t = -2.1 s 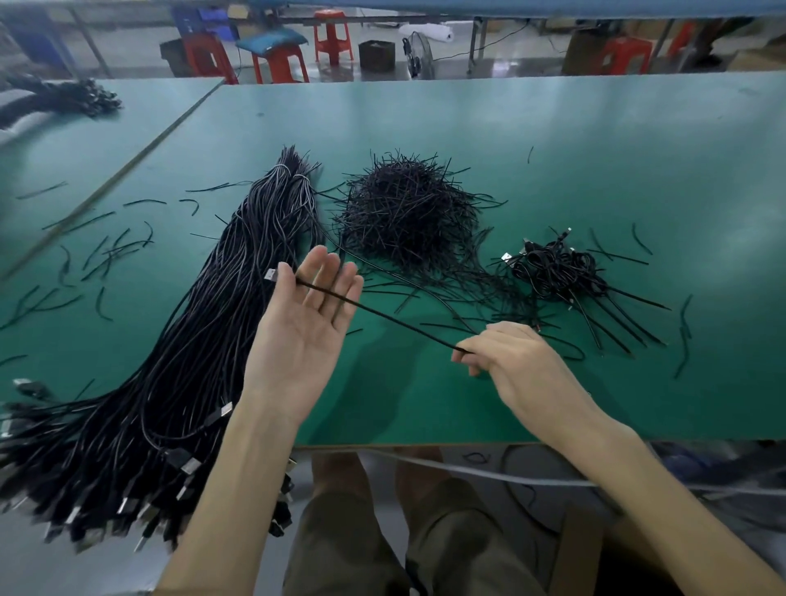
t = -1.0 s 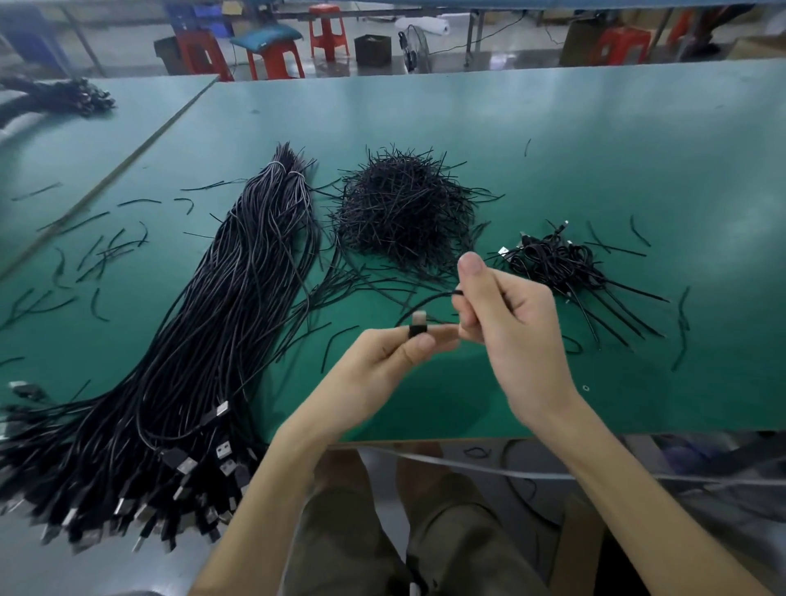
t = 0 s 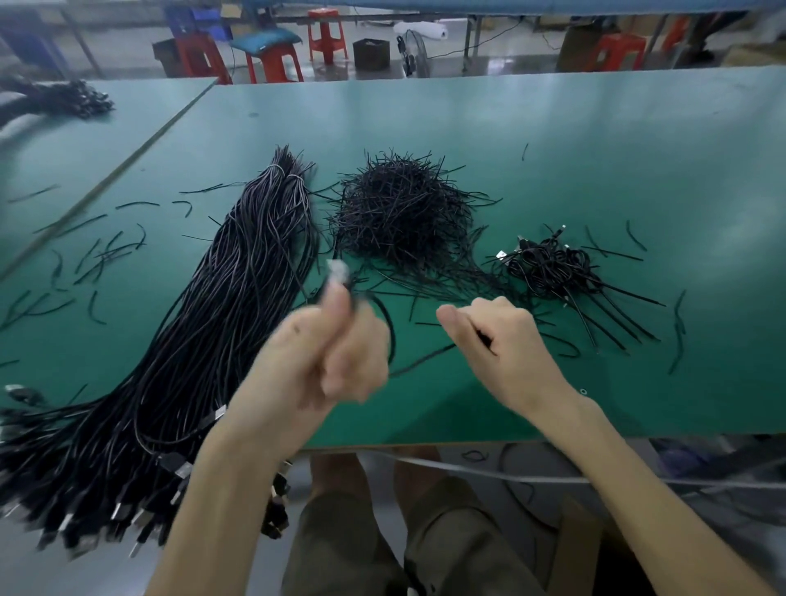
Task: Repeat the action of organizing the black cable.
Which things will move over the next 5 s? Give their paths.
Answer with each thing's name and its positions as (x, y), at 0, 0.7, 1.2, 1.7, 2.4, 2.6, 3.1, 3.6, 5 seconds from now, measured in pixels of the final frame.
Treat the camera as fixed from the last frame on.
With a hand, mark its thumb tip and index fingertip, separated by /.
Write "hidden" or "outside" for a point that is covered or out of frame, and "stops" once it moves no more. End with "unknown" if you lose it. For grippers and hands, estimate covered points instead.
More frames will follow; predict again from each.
black USB cable: (388, 334) (400, 320) (371, 300) (407, 317) (386, 328) (385, 331) (399, 326) (392, 337) (395, 372)
left hand: (345, 278)/(339, 364) (394, 300)/(431, 284) (315, 259)/(315, 314) (406, 312)/(439, 350) (380, 304)/(402, 311) (379, 307)/(400, 314) (390, 325)/(420, 335) (395, 343)/(374, 333) (394, 368)/(394, 378)
right hand: (442, 302)/(483, 347) (429, 284)/(437, 344) (415, 317)/(465, 338) (424, 295)/(445, 345) (397, 336)/(393, 339) (391, 341)/(415, 333) (395, 357)/(385, 309) (399, 355)/(398, 321) (412, 373)/(406, 373)

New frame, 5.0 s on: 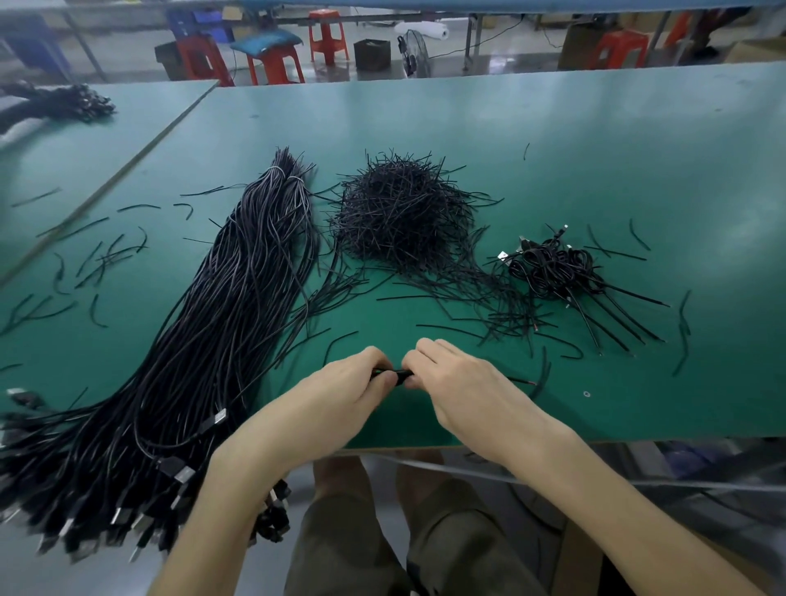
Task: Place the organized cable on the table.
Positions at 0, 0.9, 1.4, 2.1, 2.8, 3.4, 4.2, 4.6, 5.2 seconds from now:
black USB cable: (395, 375) (365, 315) (362, 318) (394, 326) (404, 349) (412, 341) (414, 326) (425, 293) (408, 319)
black twist tie: hidden (441, 326) (447, 311) (385, 340) (396, 361) (415, 351) (424, 326) (417, 313) (415, 325)
left hand: (394, 371)/(395, 381) (349, 322)/(357, 360) (344, 323)/(360, 359) (377, 328)/(379, 372) (386, 347)/(377, 386) (398, 335)/(395, 384) (404, 317)/(416, 281) (410, 291)/(402, 340) (395, 349)/(417, 274)
right hand: (413, 376)/(407, 376) (462, 317)/(477, 304) (466, 312)/(465, 320) (399, 353)/(421, 341) (394, 374)/(386, 352) (424, 350)/(425, 356) (432, 330)/(438, 342) (421, 326)/(421, 340) (430, 326)/(430, 340)

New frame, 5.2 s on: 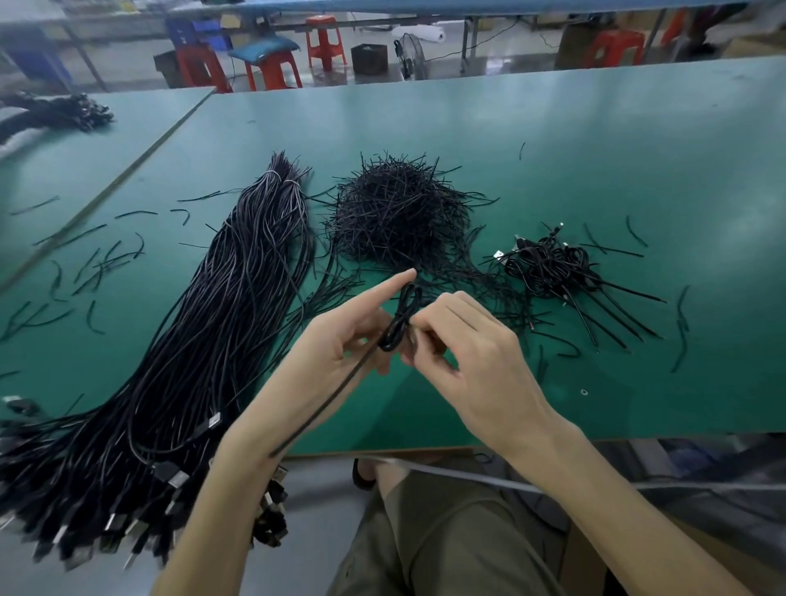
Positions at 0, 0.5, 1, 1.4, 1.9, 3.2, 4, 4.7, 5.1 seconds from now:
black USB cable: (400, 320) (390, 321) (395, 324) (402, 336) (534, 262) (545, 261) stops
black USB cable: hidden hidden hidden hidden hidden (414, 292) (423, 337) (375, 314) (381, 311)
black twist tie: (408, 326) (406, 335) (405, 343) (404, 350) hidden hidden hidden hidden hidden
left hand: (389, 350)/(409, 274) (404, 313)/(384, 338) (392, 294)/(375, 359) (404, 312)/(411, 357) (307, 328)/(282, 328) (340, 293)/(340, 299) (409, 345)/(402, 400) (325, 267)/(344, 344) (372, 311)/(401, 317)
right hand: (422, 326)/(423, 340) (410, 333)/(417, 345) (424, 334)/(420, 349) (449, 345)/(400, 297) (530, 282)/(547, 263) (502, 296)/(484, 314) (464, 311)/(491, 348) (415, 319)/(450, 342) (406, 291)/(432, 323)

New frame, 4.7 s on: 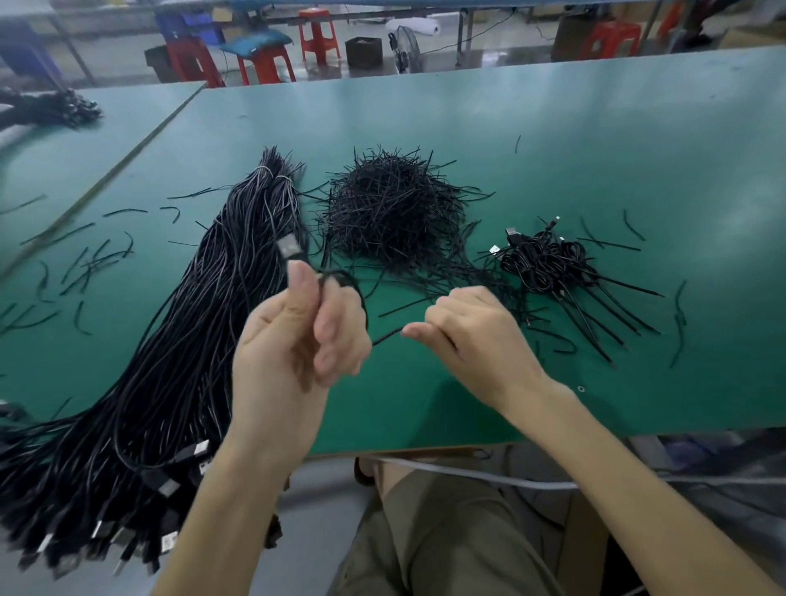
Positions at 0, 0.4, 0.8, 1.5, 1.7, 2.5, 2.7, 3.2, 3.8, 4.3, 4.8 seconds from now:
black USB cable: (366, 313) (373, 310) (343, 314) (374, 328) (376, 330) (386, 329) (387, 328) (388, 359) (393, 349) (311, 306) (307, 304)
black twist tie: hidden hidden hidden hidden hidden hidden hidden hidden hidden (408, 304) (453, 270)
left hand: (312, 266)/(332, 345) (364, 309)/(394, 315) (283, 267)/(289, 318) (359, 294)/(404, 297) (358, 292)/(390, 313) (366, 313)/(396, 343) (369, 322)/(389, 344) (380, 348)/(382, 353) (380, 337)/(368, 366) (290, 311)/(313, 341) (289, 313)/(312, 343)
right hand: (408, 317)/(444, 340) (399, 289)/(425, 321) (435, 303)/(458, 350) (394, 326)/(404, 361) (387, 325)/(389, 346) (376, 354)/(383, 301) (384, 349)/(384, 295) (413, 362)/(394, 362) (396, 362)/(396, 337) (417, 298)/(423, 294) (460, 261)/(459, 265)

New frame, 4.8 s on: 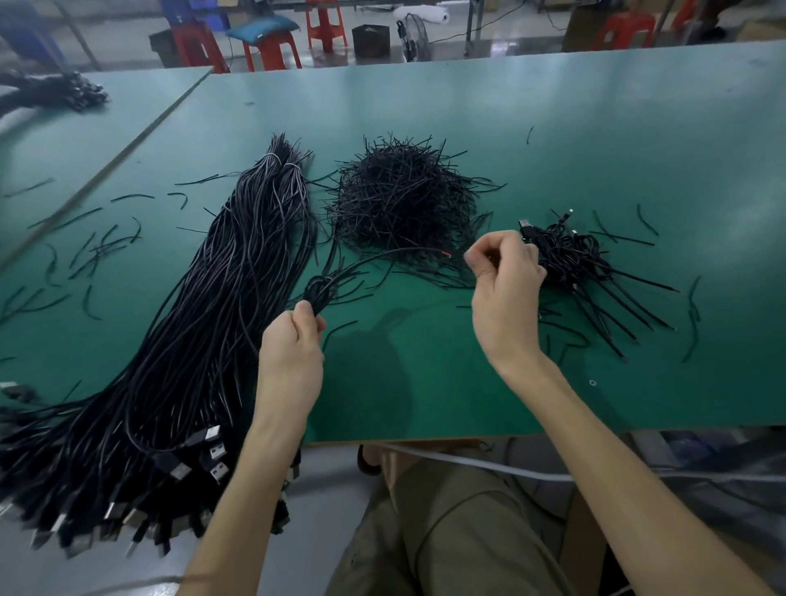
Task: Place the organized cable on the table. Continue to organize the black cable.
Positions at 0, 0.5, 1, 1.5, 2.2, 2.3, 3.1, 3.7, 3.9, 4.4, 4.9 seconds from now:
black USB cable: (318, 292) (328, 292) (387, 305) (389, 308) (405, 312) (406, 313) (412, 320) (400, 342) (399, 340) (403, 321) (401, 299)
black twist tie: (467, 261) (472, 284) (386, 323) (387, 325) (397, 331) (398, 333) (403, 335) (407, 342) (410, 335) (416, 316) (420, 316)
left hand: (300, 301)/(323, 332) (310, 296)/(335, 327) (364, 305)/(379, 340) (364, 306)/(375, 347) (381, 305)/(385, 351) (383, 308)/(383, 351) (388, 312)/(393, 363) (392, 330)/(382, 376) (391, 327)/(376, 377) (406, 365)/(401, 305) (412, 301)/(436, 282)
right hand: (474, 252)/(474, 256) (475, 261)/(472, 267) (391, 320)/(401, 320) (393, 325)/(406, 320) (405, 335)/(416, 333) (404, 335)/(417, 330) (407, 336)/(405, 339) (410, 348)/(412, 346) (414, 335)/(422, 347) (425, 315)/(435, 335) (403, 321)/(411, 335)

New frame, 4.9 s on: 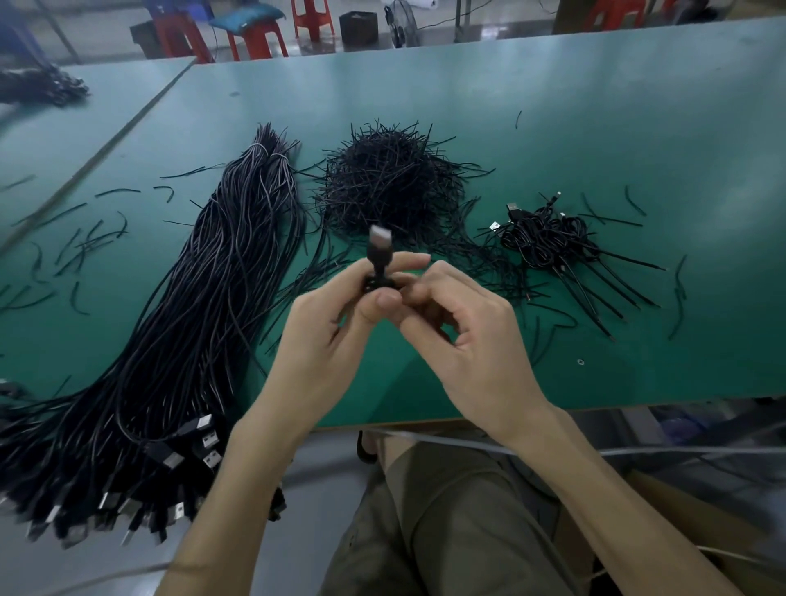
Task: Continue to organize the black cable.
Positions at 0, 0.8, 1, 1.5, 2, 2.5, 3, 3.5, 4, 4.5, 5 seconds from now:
black USB cable: (382, 278) (405, 307) (408, 292) (404, 300) (431, 310) (544, 226) (539, 233) (549, 233) stops
black USB cable: hidden hidden hidden hidden hidden hidden (252, 306) (364, 322) (416, 262) (400, 354) (435, 356)
black twist tie: (407, 300) (413, 301) (417, 295) (405, 324) (425, 333) hidden hidden hidden hidden hidden hidden
left hand: (397, 284)/(421, 264) (404, 324)/(419, 285) (408, 303)/(408, 297) (399, 286)/(392, 329) (422, 287)/(414, 329) (263, 307)/(225, 300) (244, 311)/(234, 309) (385, 332)/(394, 333) (333, 289)/(353, 262) (322, 242)/(333, 279) (388, 308)/(392, 408)
right hand: (389, 304)/(397, 318) (427, 294)/(430, 306) (425, 293)/(429, 304) (414, 312)/(429, 320) (431, 317)/(430, 284) (540, 238)/(550, 219) (520, 258)/(540, 228) (409, 353)/(370, 269) (480, 282)/(459, 288) (427, 376)/(437, 382) (440, 352)/(476, 356)

